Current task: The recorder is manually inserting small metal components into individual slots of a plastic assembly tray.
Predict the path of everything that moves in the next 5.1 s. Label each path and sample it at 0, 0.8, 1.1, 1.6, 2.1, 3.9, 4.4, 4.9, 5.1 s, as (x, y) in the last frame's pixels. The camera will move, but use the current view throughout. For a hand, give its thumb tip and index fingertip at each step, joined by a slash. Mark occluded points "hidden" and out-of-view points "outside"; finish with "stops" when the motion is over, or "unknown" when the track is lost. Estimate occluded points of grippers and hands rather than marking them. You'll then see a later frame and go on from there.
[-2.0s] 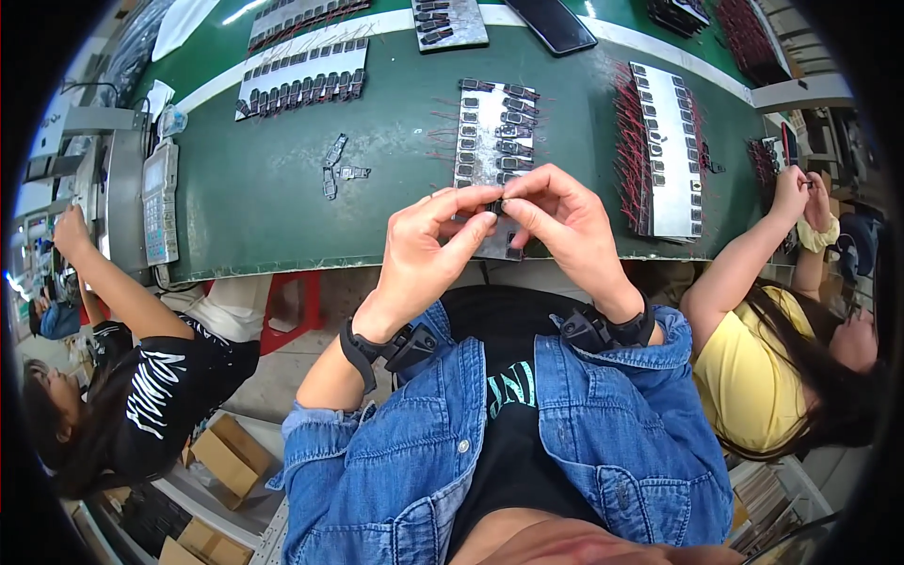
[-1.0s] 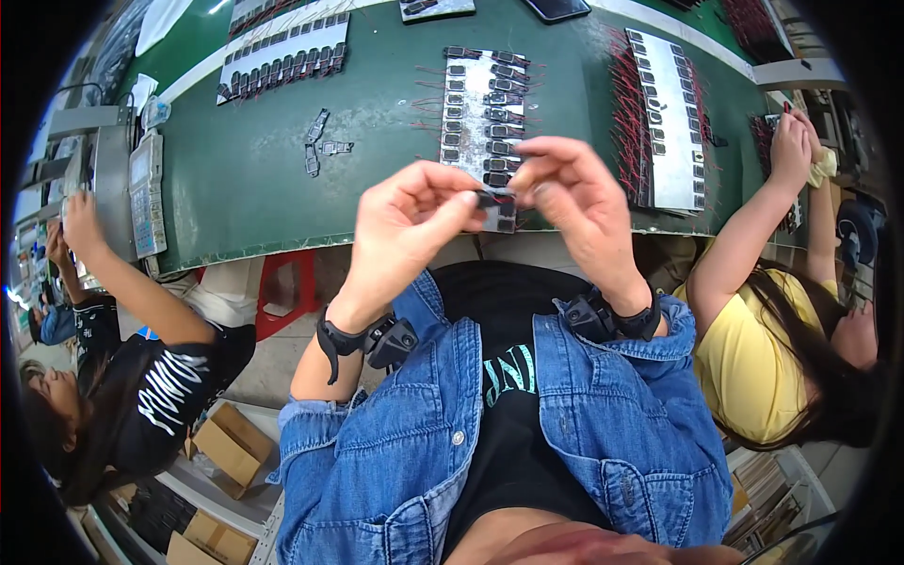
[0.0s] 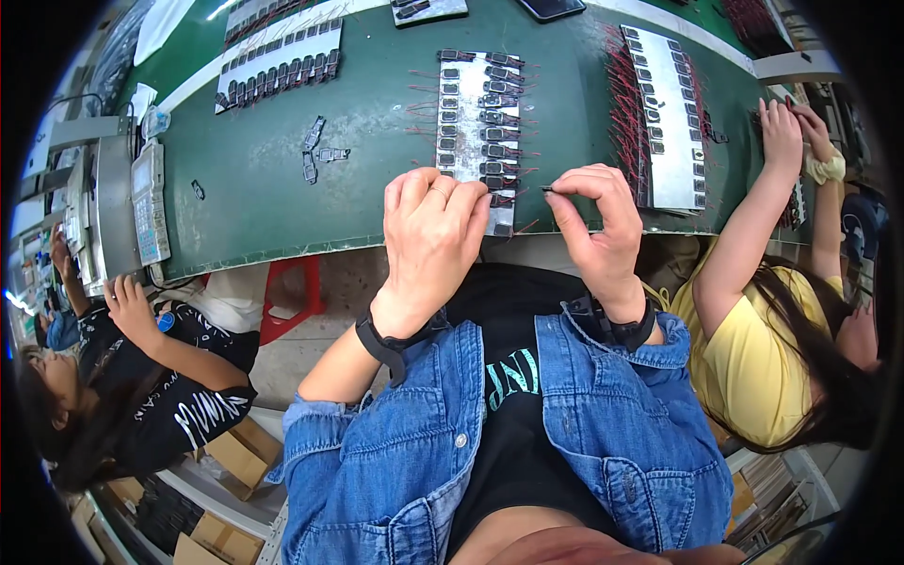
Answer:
black plastic housing: (333, 154) (333, 154) (333, 154) (333, 154) (334, 150) (474, 185) (457, 194) (484, 212) (496, 213)
small speaker with red wires: (548, 189) (561, 186) (554, 173) (557, 186) (540, 175) (482, 186) (451, 196) (478, 213) (490, 213)
small speaker with red wires: hidden hidden (501, 228) (501, 228) (501, 228) hidden hidden (514, 231) (556, 203)
left hand: (481, 204)/(479, 190) (473, 221)/(474, 189) (491, 250)/(495, 209) (498, 251)/(498, 208) (329, 158)/(328, 139) (473, 195)/(475, 151) (441, 207)/(440, 197) (468, 223)/(468, 210) (478, 224)/(479, 211)
right hand: (558, 196)/(566, 188) (565, 196)/(563, 178) (567, 178)/(560, 156) (565, 187)/(558, 163) (552, 172)/(537, 159) (489, 192)/(484, 175) (515, 243)/(500, 222) (524, 235)/(523, 221) (555, 215)/(555, 198)

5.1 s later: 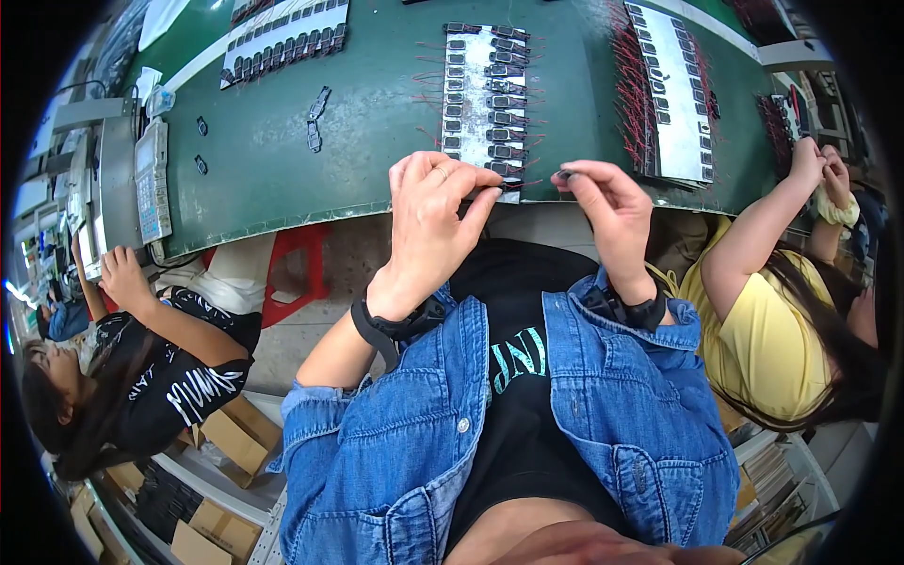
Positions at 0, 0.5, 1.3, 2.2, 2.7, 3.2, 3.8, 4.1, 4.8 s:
black plastic housing: (319, 103) (319, 103) (319, 103) (312, 100) (465, 119) (471, 139) (484, 165) (471, 162) (464, 156)
small speaker with red wires: (565, 175) (570, 159) (514, 164) (542, 120) (490, 114) (479, 137) (487, 164) (468, 162) (460, 156)
left hand: (488, 195)/(489, 183) (493, 197)/(502, 182) (471, 181)/(468, 176) (317, 111)/(303, 104) (455, 139)/(454, 110) (468, 153)/(468, 123) (478, 168)/(474, 132) (457, 153)/(451, 124) (448, 146)/(435, 121)
right hand: (564, 187)/(563, 171) (581, 162)/(564, 152) (534, 152)/(517, 124) (557, 119)/(540, 107) (510, 127)/(503, 110) (495, 135)/(487, 123) (492, 169)/(486, 145) (509, 129)/(480, 122) (494, 131)/(479, 144)

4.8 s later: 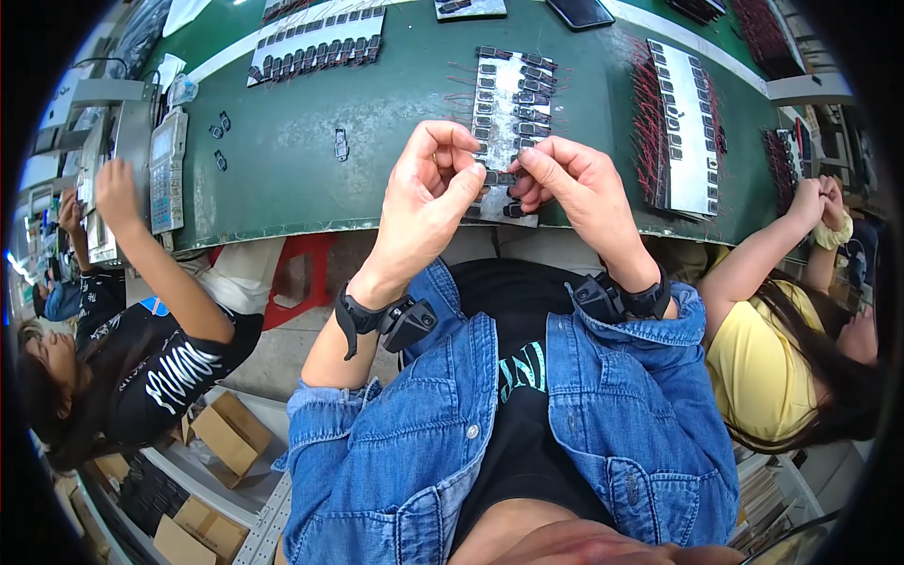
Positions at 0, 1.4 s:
black plastic housing: (497, 178) (529, 155)
small speaker with red wires: (493, 178) (527, 165)
left hand: (482, 168)/(472, 143) (507, 173)/(510, 157)
right hand: (525, 157)/(509, 168) (543, 177)/(545, 160)

